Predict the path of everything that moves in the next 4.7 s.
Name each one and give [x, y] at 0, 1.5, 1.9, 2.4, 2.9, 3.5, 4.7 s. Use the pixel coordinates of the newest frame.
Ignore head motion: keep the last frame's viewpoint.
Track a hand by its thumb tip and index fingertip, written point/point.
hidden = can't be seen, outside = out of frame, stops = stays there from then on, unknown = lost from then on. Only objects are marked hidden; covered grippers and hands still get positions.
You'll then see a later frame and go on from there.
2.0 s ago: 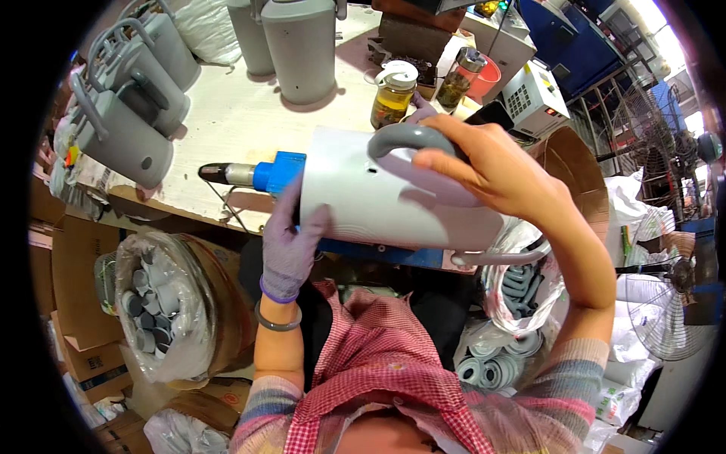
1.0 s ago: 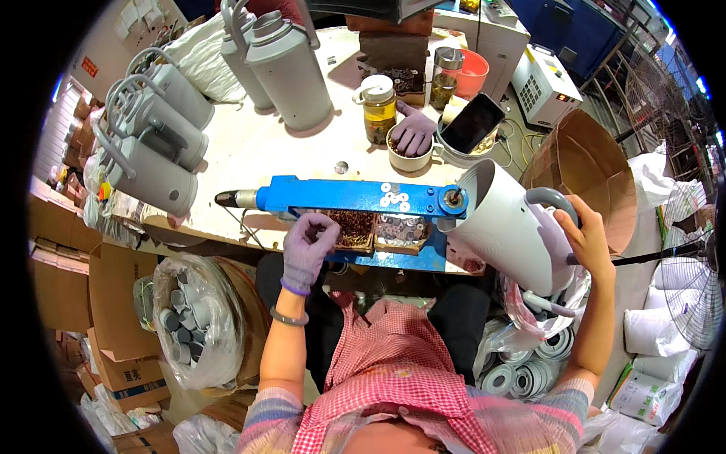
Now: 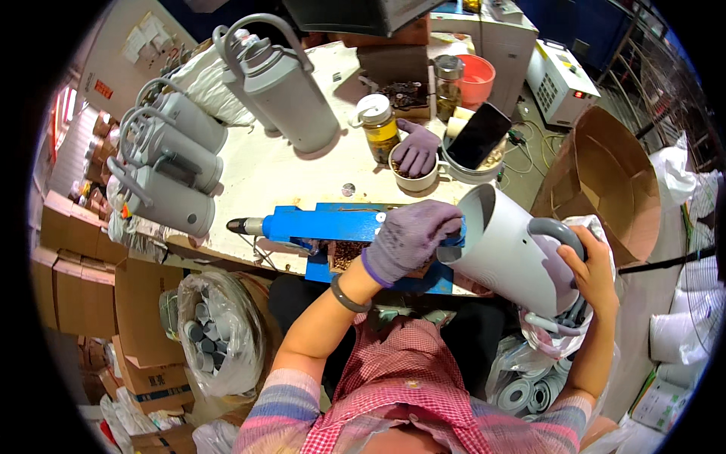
gray thermos shell with dark side handle: [516, 252] [518, 246] [495, 234] [475, 227] [468, 229] [461, 228] [478, 375]
left hand: [459, 224]/[458, 212] [454, 233]/[455, 217] [404, 231]/[408, 202] [425, 228]/[434, 231] [433, 229]/[434, 231] [444, 265]/[442, 226] [412, 334]/[424, 310]
right hand: [559, 248]/[565, 234] [563, 243]/[568, 236] [516, 206]/[541, 208] [481, 206]/[514, 202] [474, 215]/[505, 216] [472, 224]/[508, 219] [551, 387]/[546, 391]

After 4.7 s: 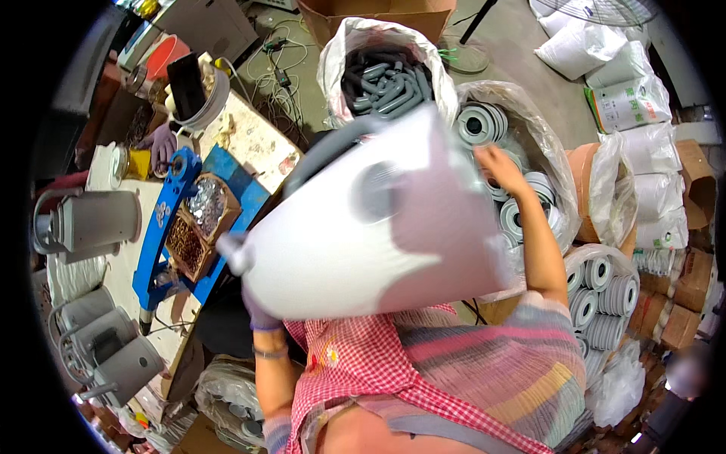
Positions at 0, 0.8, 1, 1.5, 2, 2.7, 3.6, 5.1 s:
gray thermos shell with dark side handle: [369, 227] [262, 279] [232, 327] [201, 357] [186, 421] outside [133, 379] [130, 378]
gray thermos shell with loop handle: [91, 221] [91, 221] [91, 221] [91, 221] [91, 221] [91, 221] [91, 221] [183, 272]
round gray threaded base cap: hidden [408, 167] [260, 215] [202, 256] [171, 335] [183, 362] hidden hidden
left hand: [263, 260]/[257, 234] [208, 355]/[202, 332] [211, 376]/[208, 352] [219, 408]/[213, 395] outside outside [145, 359]/[153, 403] [176, 397]/[170, 387]
right hand: [475, 166]/[480, 173] [449, 212]/[438, 161] [302, 281]/[278, 196] [243, 307]/[216, 263] [114, 309]/[113, 298] [161, 354]/[177, 362] unknown

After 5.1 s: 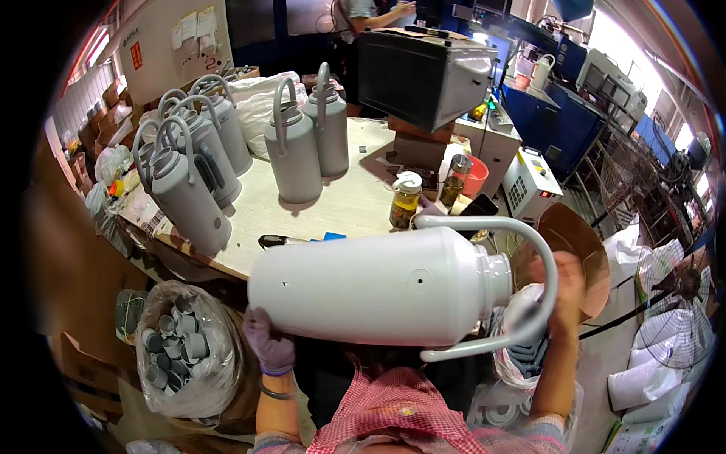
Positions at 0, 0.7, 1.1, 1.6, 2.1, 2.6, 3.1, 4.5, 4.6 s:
gray thermos shell with loop handle: [374, 289] [524, 334] [546, 316] [522, 331] [518, 333] [521, 348] [518, 344] [416, 273] [413, 274]
left hand: [263, 311]/[266, 300] [381, 289]/[375, 276] [374, 286]/[370, 279] [460, 260]/[458, 255] [458, 269]/[457, 246] [393, 328]/[397, 318] [457, 266]/[459, 254] [349, 266]/[347, 276] [345, 273]/[340, 271]
right hand: [559, 275]/[549, 261] [601, 363]/[587, 353] [599, 369]/[593, 361] [587, 366]/[580, 359] [588, 364]/[583, 358] [577, 374]/[571, 375] [584, 376]/[576, 369] [507, 271]/[493, 254] [502, 271]/[490, 255]

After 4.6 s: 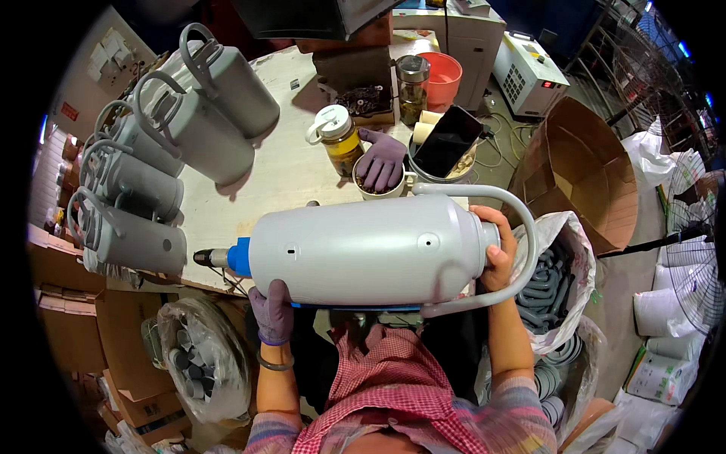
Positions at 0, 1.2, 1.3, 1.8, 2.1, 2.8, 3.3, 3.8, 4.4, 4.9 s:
gray thermos shell with loop handle: [369, 252] [363, 251] [364, 251] [371, 256] [335, 254] [328, 254] [343, 239] [352, 240] [360, 253] [354, 254]
dark gray curved side handle: hidden hidden hidden hidden hidden [567, 287] [583, 323] [574, 311] [606, 205] [346, 189]
left hand: [275, 281]/[278, 269] [262, 286]/[271, 284] [265, 288]/[274, 285] [263, 287]/[260, 281] [229, 276]/[242, 283] [243, 281]/[245, 271] [249, 277]/[253, 257] [258, 273]/[269, 258] [277, 267]/[283, 257] [287, 266]/[291, 259]
right hand: [494, 248]/[477, 211] [485, 256]/[471, 219] [488, 253]/[473, 217] [485, 276]/[480, 223] [544, 286]/[551, 284] [566, 298]/[569, 296] [569, 333]/[581, 329] [562, 329]/[571, 322] [608, 243]/[597, 216] [359, 199]/[366, 200]

